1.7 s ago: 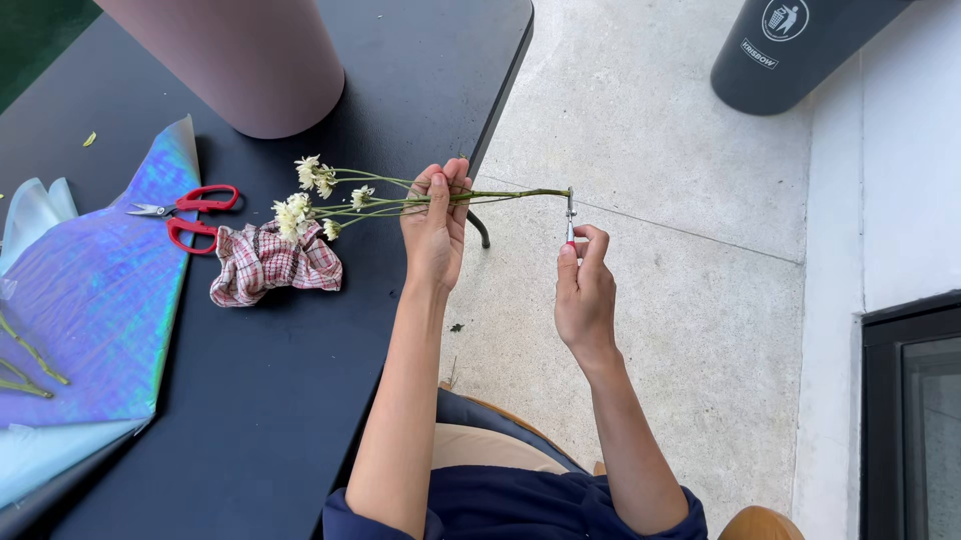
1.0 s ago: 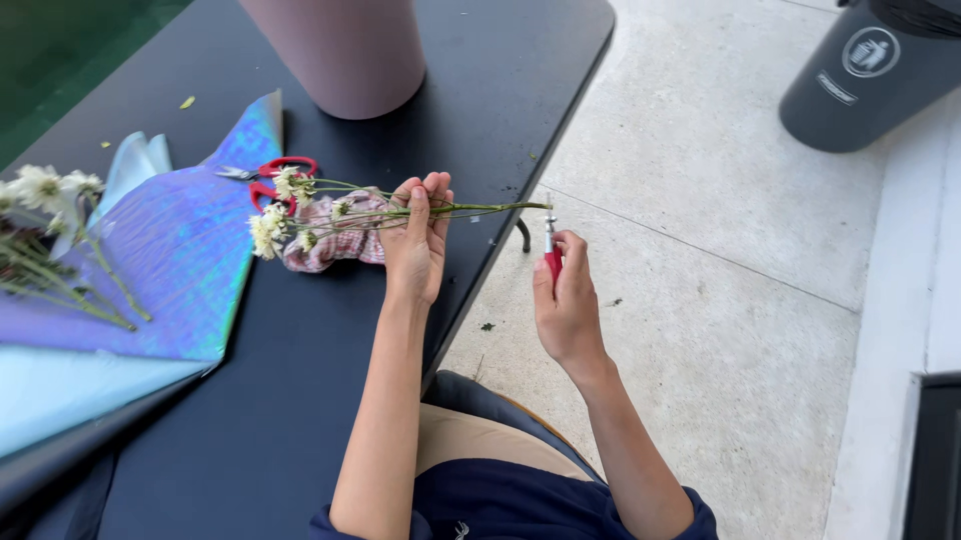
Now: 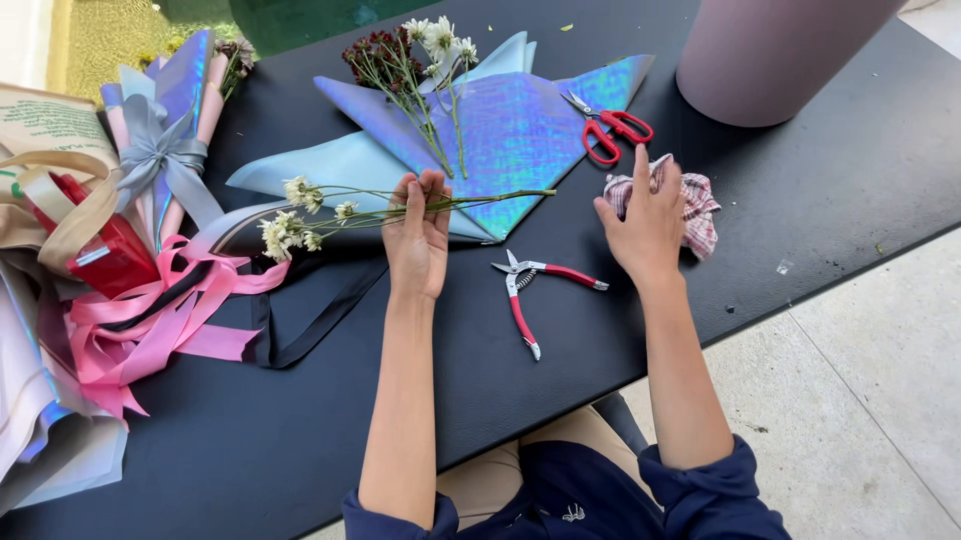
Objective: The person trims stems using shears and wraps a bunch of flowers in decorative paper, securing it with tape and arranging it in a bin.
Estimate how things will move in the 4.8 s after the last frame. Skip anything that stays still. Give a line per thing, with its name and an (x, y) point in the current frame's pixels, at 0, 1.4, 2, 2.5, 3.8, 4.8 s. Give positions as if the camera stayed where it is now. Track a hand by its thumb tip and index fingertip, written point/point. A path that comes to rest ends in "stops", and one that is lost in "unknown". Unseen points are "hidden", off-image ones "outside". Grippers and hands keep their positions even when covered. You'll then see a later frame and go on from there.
white flower sprig: (372, 214) (434, 140) (442, 155) (539, 152) (525, 158) (508, 154)
red and white checkered cloth: (673, 206) (552, 269) (645, 259) (553, 292) (564, 270) (544, 310)
left hand: (412, 186)/(416, 178) (504, 201)/(521, 189) (483, 211)/(490, 195) (540, 226)/(551, 230) (554, 227)/(562, 223) (518, 209)/(530, 212)
right hand: (599, 203)/(642, 147) (536, 263)/(552, 260) (722, 236)/(682, 197) (582, 264)/(570, 241) (573, 256)/(574, 256) (540, 304)/(534, 289)

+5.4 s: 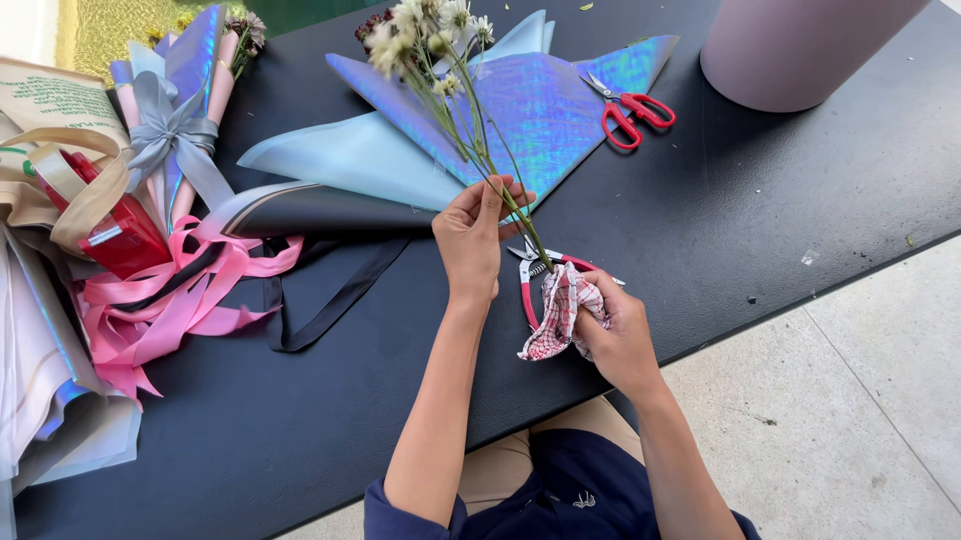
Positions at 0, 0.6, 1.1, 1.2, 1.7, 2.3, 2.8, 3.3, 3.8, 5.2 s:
white flower sprig: (468, 132) (414, 137) (422, 145) (423, 142) (418, 116) (328, 45) (370, 5) (373, 93) (359, 93) (353, 102)
red and white checkered cloth: (568, 312) (628, 224) (620, 257) (620, 269) (667, 252) stops
left hand: (494, 177)/(510, 175) (444, 168)/(458, 169) (458, 171)/(468, 174) (459, 172)/(470, 177) (453, 145)/(466, 149) (351, 81)/(366, 86) (424, 135)/(414, 119) (431, 152)/(416, 139) stops
right hand: (572, 314)/(563, 295) (639, 235)/(660, 175) (597, 260)/(583, 224) (601, 257)/(589, 243) (517, 244)/(516, 251) (426, 146)/(426, 143) (462, 102)/(459, 99) (453, 137)/(448, 140) (448, 133)/(443, 137) (450, 139)/(449, 147)

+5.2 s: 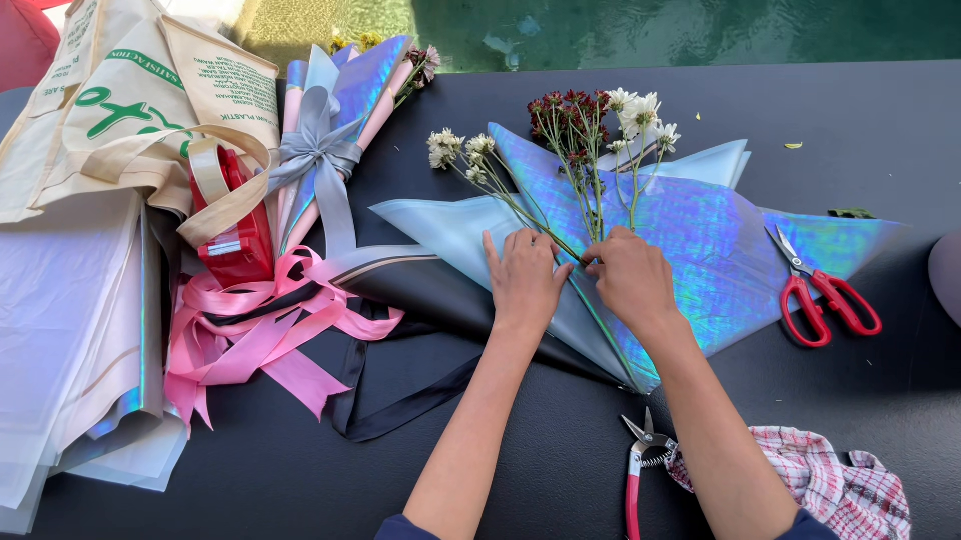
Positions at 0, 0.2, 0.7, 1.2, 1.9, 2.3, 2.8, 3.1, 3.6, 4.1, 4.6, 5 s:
red and white checkered cloth: (814, 480) (814, 480) (814, 480) (814, 480) (819, 503) (832, 505) (888, 521) (784, 448) stops
left hand: (566, 267)/(552, 255) (565, 267)/(555, 243) (565, 267)/(561, 244) (572, 264)/(578, 245) (559, 291)/(566, 281) (566, 285)/(562, 291) (564, 290)/(561, 300) (539, 309)/(545, 305) (222, 310)/(243, 281) (184, 314)/(221, 270) (198, 310)/(234, 269) (207, 295)/(235, 280)
right hand: (593, 264)/(588, 271) (592, 269)/(587, 263) (594, 268)/(588, 271) (709, 324)/(706, 335) (707, 460)/(695, 444) (732, 432)/(725, 439) (781, 423)/(759, 416) (747, 409)/(741, 369) (336, 357)/(332, 347) (243, 237)/(266, 236) (226, 229)/(244, 238) (213, 265)/(224, 271)

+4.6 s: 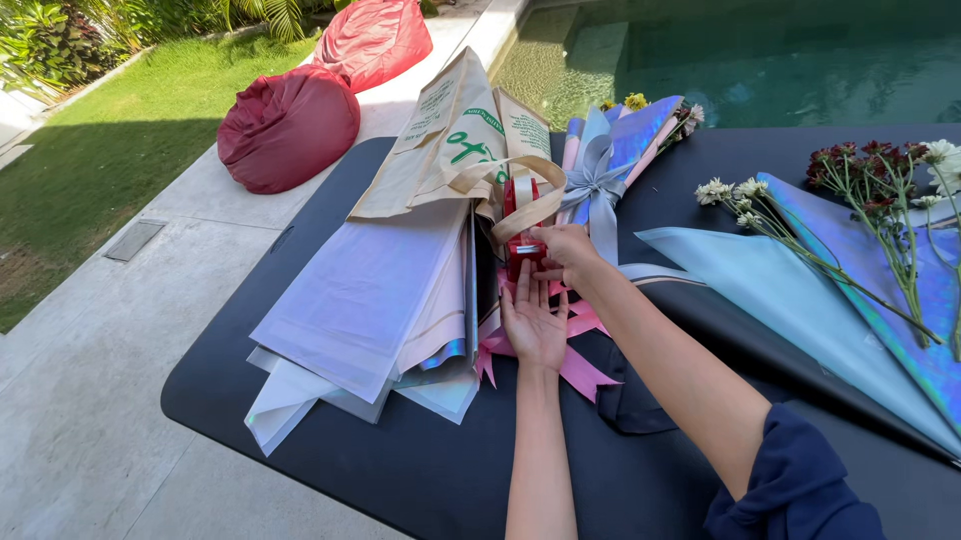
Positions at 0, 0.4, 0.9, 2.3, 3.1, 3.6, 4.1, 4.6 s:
strip of clear tape: hidden (524, 264) (528, 259) (667, 281) (859, 290) hidden hidden hidden
left hand: (503, 284)/(523, 261) (514, 273)/(525, 269) (531, 274)/(530, 268) (659, 291)/(665, 298) (843, 309)/(829, 290) (845, 319)/(828, 274) (839, 324)/(835, 287) (836, 327)/(829, 293)
right hand: (531, 229)/(534, 239) (526, 251)/(526, 259) (521, 259)/(518, 263) (701, 276)/(688, 278) (886, 318)/(898, 287) (881, 309)/(910, 282) (873, 324)/(912, 286) (865, 270)/(866, 266)

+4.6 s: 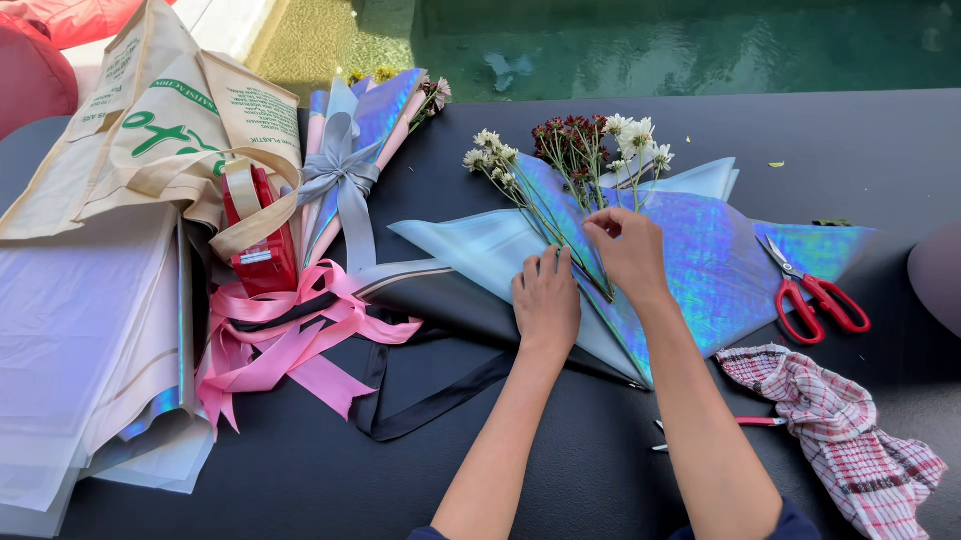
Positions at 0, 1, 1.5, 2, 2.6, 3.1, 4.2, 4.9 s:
strip of clear tape: hidden hidden hidden hidden hidden hidden (242, 259) (274, 282)
left hand: (571, 283)/(563, 253) (565, 285)/(563, 255) (562, 287)/(564, 258) (563, 287)/(564, 256) (567, 286)/(564, 256) (482, 250)/(489, 225) (249, 284)/(260, 270) (273, 286)/(279, 290)
right hand: (585, 229)/(585, 226) (552, 214)/(552, 216) (551, 213)/(561, 217) (560, 217)/(563, 217) (562, 224)/(561, 218) (524, 202)/(516, 199) (243, 254)/(244, 261) (277, 279)/(277, 279)

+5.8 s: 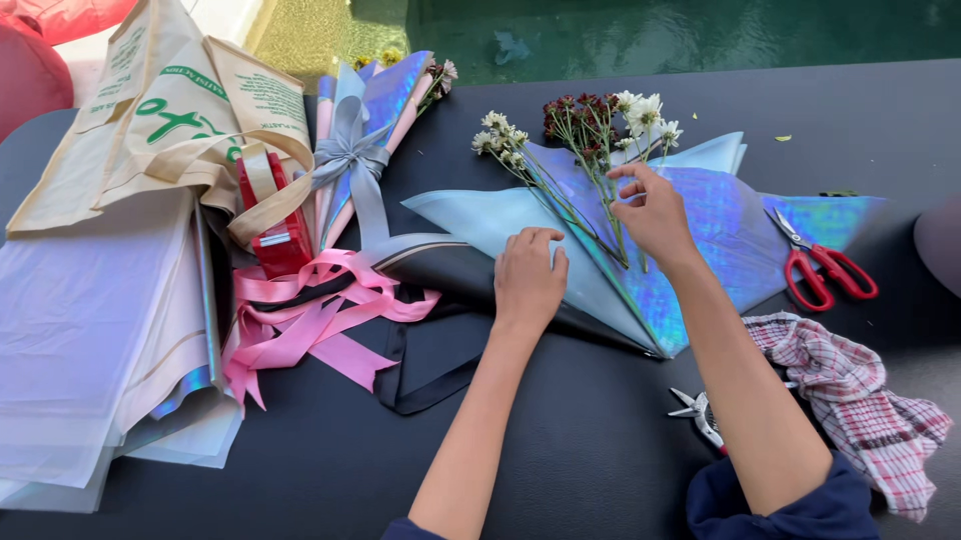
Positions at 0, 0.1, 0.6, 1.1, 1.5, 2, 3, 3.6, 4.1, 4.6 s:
strip of clear tape: (608, 192) (618, 200) (612, 225) (605, 247) hidden hidden hidden hidden hidden hidden
left hand: (556, 249)/(560, 242) (582, 246)/(569, 233) (604, 255)/(565, 226) (573, 255)/(577, 234) (573, 254)/(578, 236) (577, 256)/(595, 237) (604, 255)/(600, 245) (602, 257)/(598, 247) (603, 255)/(598, 245) (586, 252)/(595, 245)
right hand: (615, 209)/(609, 179) (624, 213)/(617, 194) (615, 229)/(614, 219) (616, 247)/(612, 242) (610, 250)/(606, 246) (614, 253)/(618, 241) (616, 256)/(616, 250) (625, 252)/(623, 252) (635, 251)/(623, 256) (608, 252)/(618, 260)

